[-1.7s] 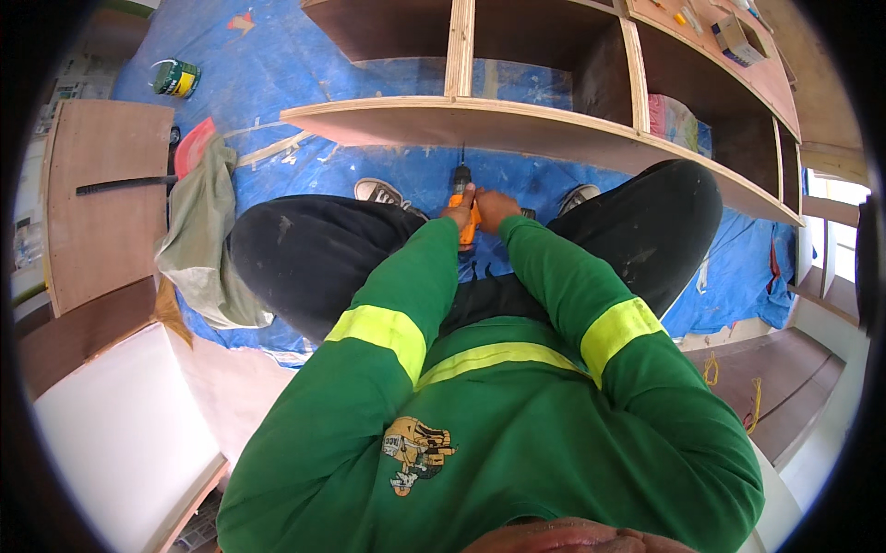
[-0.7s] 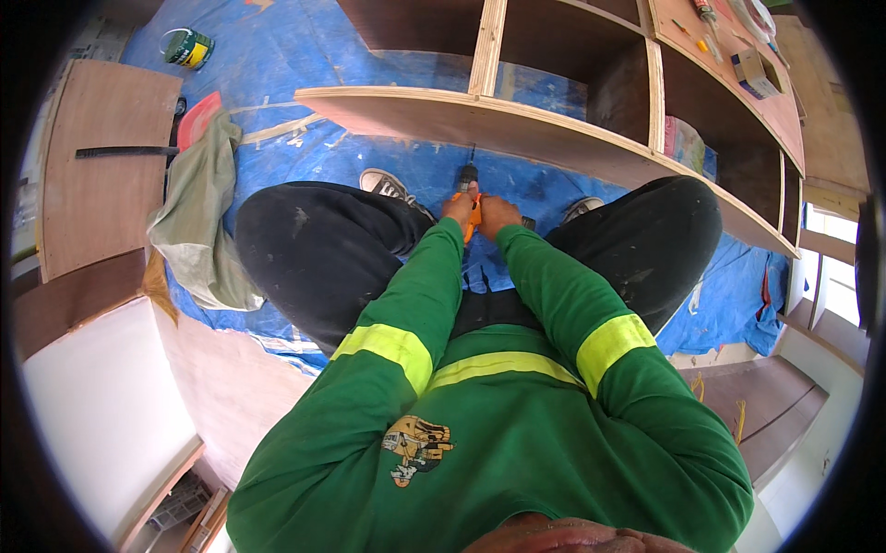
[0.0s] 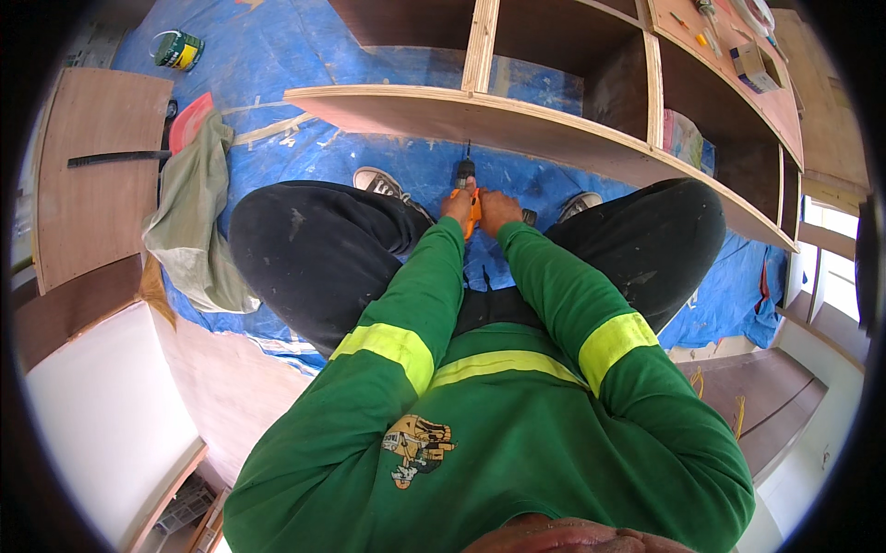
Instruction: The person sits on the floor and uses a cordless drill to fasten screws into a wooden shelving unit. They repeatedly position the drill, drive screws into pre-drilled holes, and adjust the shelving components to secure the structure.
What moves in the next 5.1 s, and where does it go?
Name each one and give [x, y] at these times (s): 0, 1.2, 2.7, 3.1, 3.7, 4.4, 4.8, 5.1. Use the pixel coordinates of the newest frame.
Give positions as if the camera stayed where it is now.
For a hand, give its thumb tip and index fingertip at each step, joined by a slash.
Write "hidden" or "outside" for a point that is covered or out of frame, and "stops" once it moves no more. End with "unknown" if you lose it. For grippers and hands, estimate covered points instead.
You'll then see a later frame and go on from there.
orange cordless drill: [471, 203] [468, 201] [568, 206] [807, 328] [791, 342] [778, 347] [781, 338] [772, 356]
left hand: [470, 178]/[473, 194] [472, 174]/[471, 190] [451, 140]/[462, 138] [445, 138]/[455, 124] [439, 116]/[452, 123] [436, 112]/[451, 113] [581, 124]/[571, 115] [447, 75]/[422, 73]
right hand: [482, 218]/[484, 199] [482, 213]/[483, 194] [574, 238]/[589, 209] [775, 318]/[801, 281] [787, 334]/[787, 310] [782, 345]/[780, 320] [783, 335]/[781, 311] [776, 348]/[775, 329]

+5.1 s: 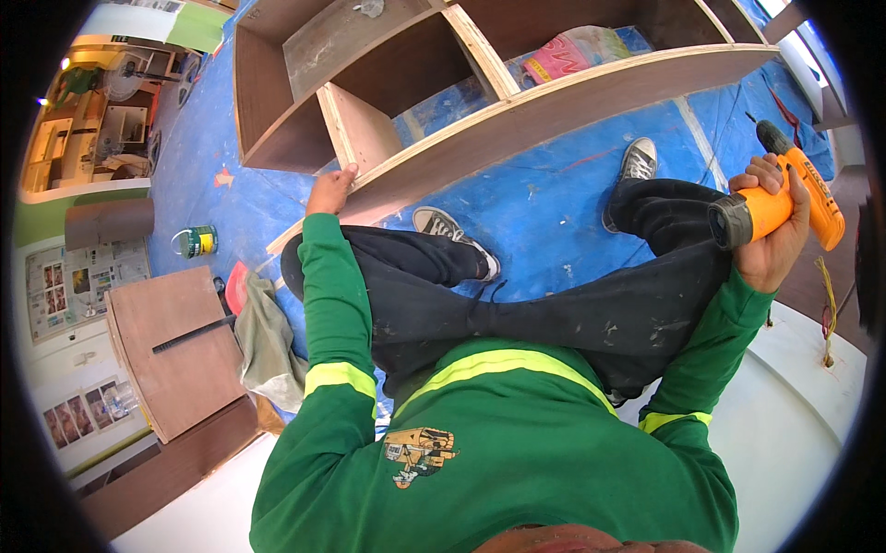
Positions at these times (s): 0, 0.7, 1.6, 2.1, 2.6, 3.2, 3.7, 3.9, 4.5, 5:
orange cordless drill: [795, 194] [783, 186] [782, 182] [781, 181] [750, 146] [732, 153] [742, 164] [748, 178] [751, 189] [735, 178]
left hand: [353, 171]/[343, 178] [350, 177]/[347, 185] [353, 107]/[316, 106] [355, 96]/[315, 83] [350, 116]/[316, 99] [352, 117]/[320, 103] [394, 40]/[377, 29] outside outside outside

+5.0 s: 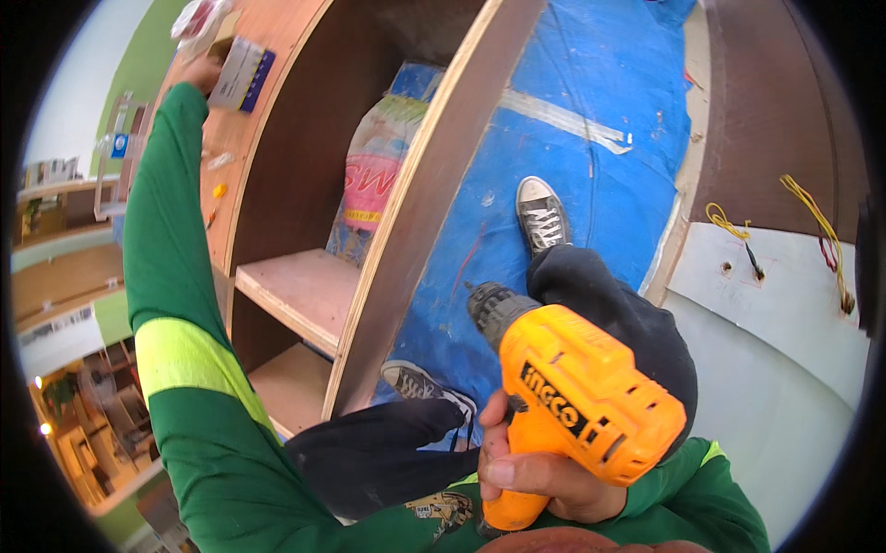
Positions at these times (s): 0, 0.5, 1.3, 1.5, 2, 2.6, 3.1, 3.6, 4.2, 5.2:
orange cordless drill: [568, 387] [577, 377] [589, 379] [583, 374] [573, 379] [574, 370] [585, 377] [585, 372] [592, 371] [576, 369]
left hand: [232, 68]/[231, 67] [243, 67]/[241, 67] [238, 69]/[237, 70] [246, 66]/[245, 65] [242, 62]/[241, 62] [247, 64]/[245, 60] [241, 63]/[240, 57] [239, 44]/[246, 35] [233, 51]/[242, 43] [231, 51]/[240, 46]
right hand: [498, 464]/[493, 400] [511, 456]/[499, 396] [534, 465]/[506, 403] [520, 460]/[497, 398] [506, 461]/[494, 400] [503, 454]/[493, 392] [516, 460]/[506, 391] [528, 460]/[512, 389] [533, 463]/[520, 384] [517, 452]/[512, 380]

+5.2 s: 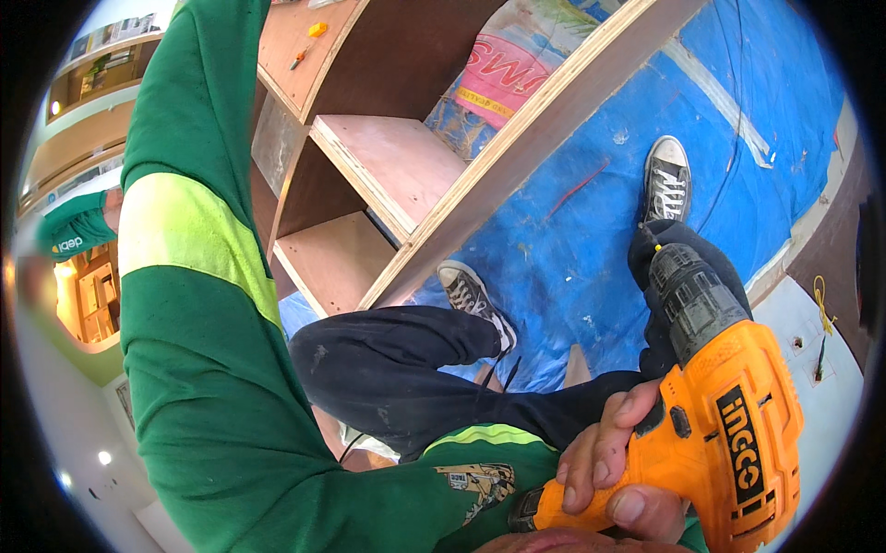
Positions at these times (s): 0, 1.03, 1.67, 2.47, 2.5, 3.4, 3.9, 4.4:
orange cordless drill: [713, 422] [711, 418] [703, 438] [569, 415] [560, 411] [569, 342] [564, 340] [561, 336]
small dark screw: hidden hidden hidden [484, 264] [483, 260] [487, 237] stops
left hand: outside outside outside [476, 274]/[492, 263] [475, 271]/[490, 259] [479, 235]/[491, 231] [482, 238]/[495, 233] [483, 241]/[497, 235]
right hand: [615, 496]/[632, 391] [614, 492]/[631, 386] [639, 493]/[634, 396] [554, 430]/[562, 404] [562, 426]/[562, 404] [607, 330]/[584, 315] [603, 329]/[584, 314] [601, 324]/[580, 311]

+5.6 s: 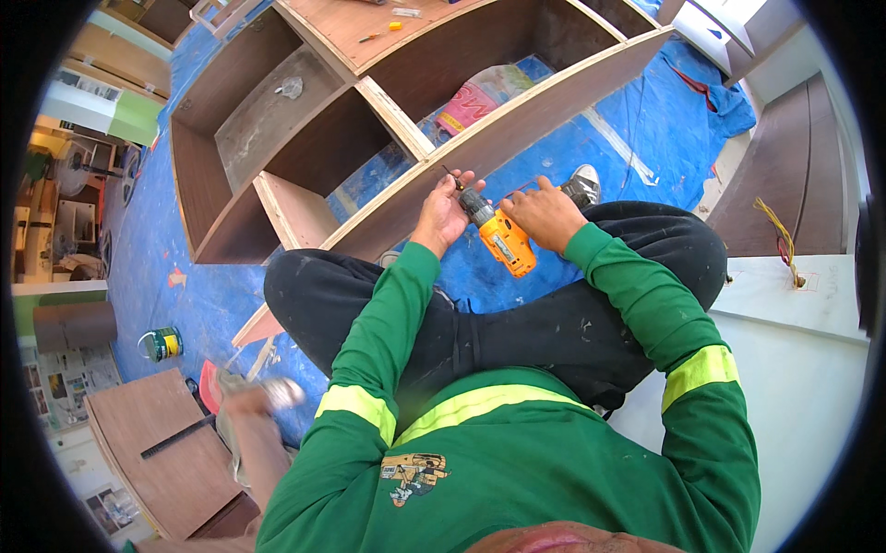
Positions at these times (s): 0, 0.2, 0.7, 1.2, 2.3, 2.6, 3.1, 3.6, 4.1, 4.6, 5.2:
left hand: [447, 174]/[457, 172] [449, 175]/[459, 173] [443, 174]/[456, 172] [460, 200]/[468, 195] [502, 213]/[510, 212] [496, 210]/[503, 209] [496, 211]/[502, 211] [495, 210]/[501, 209] [496, 209]/[502, 208] stops
right hand: [527, 218]/[515, 210] [527, 217]/[515, 210] [523, 217]/[513, 209] [532, 205]/[515, 197] [524, 217]/[511, 206] [520, 216]/[508, 205] [515, 218]/[506, 206] [517, 216]/[507, 204] [515, 213]/[506, 204] stops

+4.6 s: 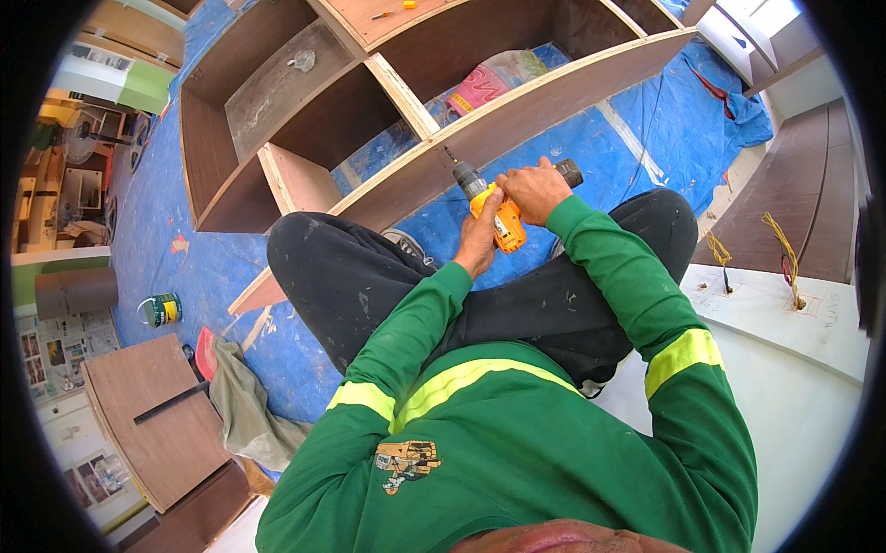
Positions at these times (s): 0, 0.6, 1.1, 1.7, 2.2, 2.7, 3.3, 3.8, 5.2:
orange cordless drill: [498, 216] [495, 212] [507, 223] [506, 240] [494, 243] [493, 236] [482, 241] [476, 248] [486, 247]
small dark screw: hidden hidden hidden [450, 194] [433, 150] [431, 198] [430, 187] [431, 192] [447, 190]
left hand: [496, 191]/[503, 191] [492, 189]/[500, 189] [452, 192]/[492, 203] [445, 182]/[450, 174] [424, 144]/[447, 142] [426, 186]/[430, 187] [428, 187]/[427, 179] [432, 193]/[434, 185] [446, 185]/[453, 187]
right hand: [515, 198]/[507, 187] [511, 196]/[505, 187] [525, 205]/[516, 196] [521, 226]/[521, 218] [513, 234]/[511, 223] [510, 227]/[507, 219] [500, 226]/[498, 221] [493, 231]/[486, 225] [505, 232]/[494, 221]

